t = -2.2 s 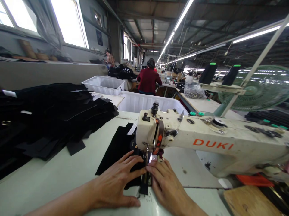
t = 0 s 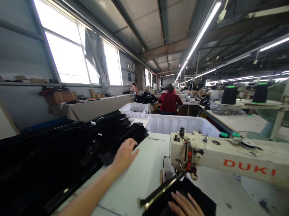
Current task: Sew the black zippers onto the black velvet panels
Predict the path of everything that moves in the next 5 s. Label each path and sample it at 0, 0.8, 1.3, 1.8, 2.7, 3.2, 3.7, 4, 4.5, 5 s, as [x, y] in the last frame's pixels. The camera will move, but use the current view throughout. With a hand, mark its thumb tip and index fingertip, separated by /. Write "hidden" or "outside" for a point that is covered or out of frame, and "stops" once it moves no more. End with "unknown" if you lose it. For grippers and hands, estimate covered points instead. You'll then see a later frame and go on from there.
black velvet panel with white label: [187, 201] outside outside [217, 213] [212, 206] [212, 202] outside outside outside outside
black zipper with gold teeth: [163, 191] [182, 209] [184, 208] [183, 204] [183, 201] [184, 199] [186, 212] [186, 206] [188, 203] [188, 208]
black velvet panel with black strap: hidden [149, 197] [156, 197] [157, 193] [157, 190] [158, 187] [154, 205] [153, 203] stops
left hand: [139, 152]/[139, 149] [167, 213]/outside outside/[183, 194] [178, 215]/[185, 190] [178, 209]/[185, 185] [178, 202]/[183, 181] outside outside/[174, 215] outside/[173, 214] outside
right hand: [173, 212]/[166, 200] outside/[180, 202] outside/[181, 207] outside/[182, 209] [193, 205]/[179, 184] [189, 197]/[179, 180] outside outside outside outside

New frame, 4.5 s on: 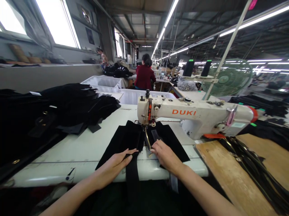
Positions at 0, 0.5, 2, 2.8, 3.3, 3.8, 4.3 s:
black velvet panel with white label: [168, 144] [169, 145] [167, 148] [163, 141] [162, 136] [162, 131] [162, 130]
black zipper with gold teeth: [148, 141] [148, 144] [147, 146] [145, 139] [145, 132] stops
black velvet panel with black strap: [122, 146] [121, 147] [124, 149] [126, 137] [126, 131] [127, 126] [127, 125]
left hand: [133, 156]/[137, 149] [133, 160]/[139, 152] [138, 172]/[149, 162] [136, 155]/[147, 148] [135, 153]/[145, 140] [139, 144]/[145, 133] [140, 134]/[144, 133]
right hand: [152, 150]/[152, 153] [157, 158]/[152, 157] [148, 163]/[148, 163] [145, 153]/[147, 156] [147, 143]/[145, 144] [146, 136]/[144, 135] [147, 135]/[145, 133]

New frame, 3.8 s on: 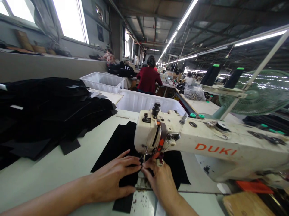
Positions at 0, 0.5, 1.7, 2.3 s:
black velvet panel with white label: [169, 163] [170, 162] [171, 157] [170, 159]
left hand: [132, 188]/[144, 168] [136, 168]/[143, 165] [136, 175]/[145, 167] [138, 172]/[146, 165]
right hand: [145, 169]/[142, 168] [146, 166]/[144, 163] [151, 155]/[150, 156] [152, 168]/[143, 160]

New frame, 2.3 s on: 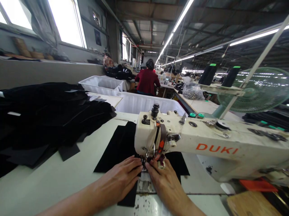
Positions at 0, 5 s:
right hand: [153, 171]/[144, 163] outside

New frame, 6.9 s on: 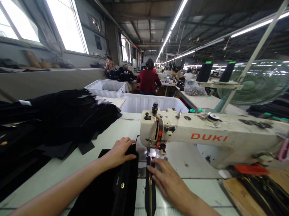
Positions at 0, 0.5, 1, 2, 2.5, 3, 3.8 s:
black velvet panel with white label: [111, 187] [124, 180] [124, 177] [126, 172] [126, 172] [120, 189] [119, 193]
black zipper with gold teeth: [150, 187] [151, 185] [152, 182] [152, 176] [152, 177] [154, 201] [154, 201]
left hand: [134, 154]/[135, 146] [141, 167]/[145, 151] [143, 178]/[151, 161] [144, 173]/[152, 157] [144, 171]/[151, 156] outside/[148, 204] outside/[150, 215]
right hand: [154, 177]/[147, 168] [155, 176]/[148, 170] [155, 176]/[148, 169] [155, 165]/[149, 155] [156, 164]/[149, 154] outside/[149, 211] outside

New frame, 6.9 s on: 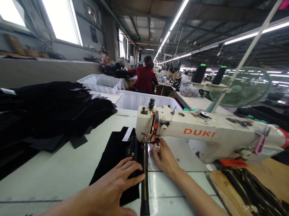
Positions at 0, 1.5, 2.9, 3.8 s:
black velvet panel with white label: [119, 163] [123, 137] [169, 163] [171, 175]
black zipper with gold teeth: [145, 171] [145, 149] [146, 164] [145, 176]
black velvet panel with black strap: hidden hidden [65, 127] [116, 173]
left hand: outside/[150, 177] [136, 174]/[145, 150] [80, 118]/[77, 116] [135, 186]/[137, 181]

